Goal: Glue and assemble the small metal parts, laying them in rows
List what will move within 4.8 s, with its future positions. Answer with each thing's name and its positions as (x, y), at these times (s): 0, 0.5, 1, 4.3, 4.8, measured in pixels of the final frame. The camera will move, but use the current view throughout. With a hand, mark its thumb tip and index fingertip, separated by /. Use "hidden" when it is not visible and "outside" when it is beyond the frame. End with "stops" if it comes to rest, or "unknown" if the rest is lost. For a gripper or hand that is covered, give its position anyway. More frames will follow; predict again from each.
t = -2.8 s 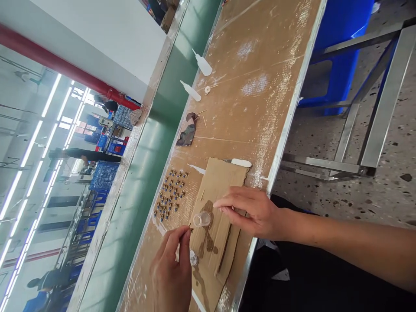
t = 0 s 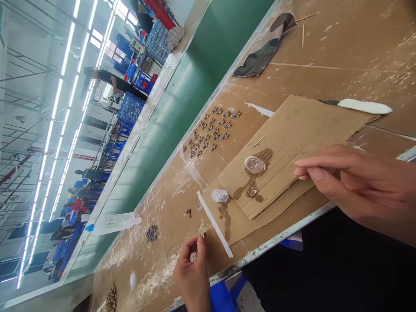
small brass metal part: (203, 235) (204, 235) (205, 233) (251, 288) (253, 291)
right hand: (317, 171)/(295, 166) (318, 166)/(296, 163) (314, 167)/(298, 164) (263, 288)/(257, 288) (262, 289)/(257, 288)

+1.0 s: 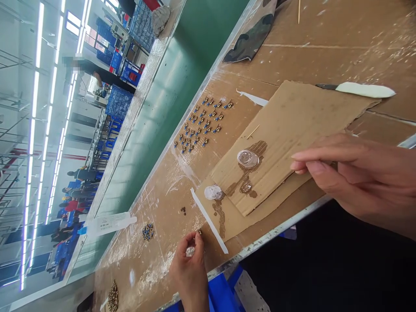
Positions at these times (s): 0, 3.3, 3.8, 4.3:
small brass metal part: (199, 231) (245, 290) (247, 293) (186, 218)
right hand: (311, 161)/(293, 158) (258, 290)/(251, 290) (256, 291)/(251, 290) (294, 212)/(278, 216)

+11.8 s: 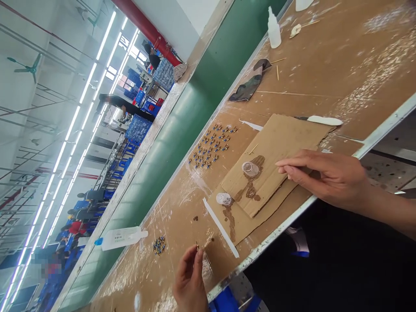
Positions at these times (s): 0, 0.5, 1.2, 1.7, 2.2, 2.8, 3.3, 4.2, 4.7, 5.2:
small brass metal part: (198, 247) (213, 216) (248, 161) (249, 159) (252, 159) (240, 169) (211, 239) stops
left hand: (200, 251)/(194, 249) (212, 219)/(205, 216) (248, 160)/(243, 165) (249, 160)/(245, 164) (250, 158)/(247, 162) (240, 171)/(234, 174) (209, 242)/(205, 245) (211, 239)/(209, 244) (213, 238)/(210, 245) (215, 237)/(214, 244)
right hand: (288, 168)/(278, 167) (292, 164)/(280, 161) (301, 156)/(287, 155) (301, 155)/(289, 152) (302, 155)/(289, 153) (305, 153)/(290, 152) (295, 162)/(284, 161) (285, 164)/(278, 165) stops

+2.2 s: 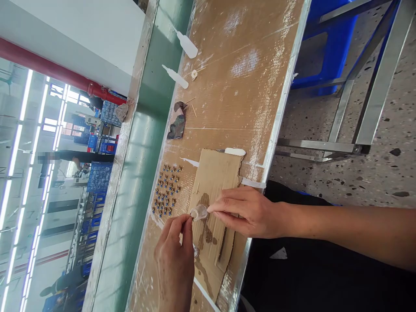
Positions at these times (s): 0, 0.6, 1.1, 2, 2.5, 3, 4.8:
small brass metal part: (192, 217) (182, 237) outside (196, 308) (196, 309) (196, 307) outside
left hand: (188, 220)/(191, 220) (179, 244)/(180, 243) outside outside (194, 311)/outside (195, 308)/outside unknown
right hand: (218, 216)/(211, 213) (220, 214)/(210, 214) (218, 221)/(210, 221) (214, 222)/(212, 220) (214, 221)/(213, 218) (216, 220)/(213, 219) outside

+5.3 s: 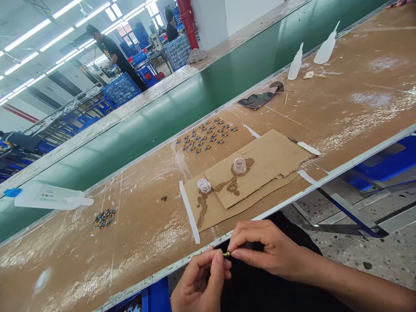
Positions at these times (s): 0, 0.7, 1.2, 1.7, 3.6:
small brass metal part: (227, 254) (227, 252) (229, 255) (178, 195) hidden
right hand: (234, 254)/(230, 257) (234, 250)/(229, 253) (234, 255)/(231, 258) (273, 176)/(264, 176) (271, 170)/(266, 165)

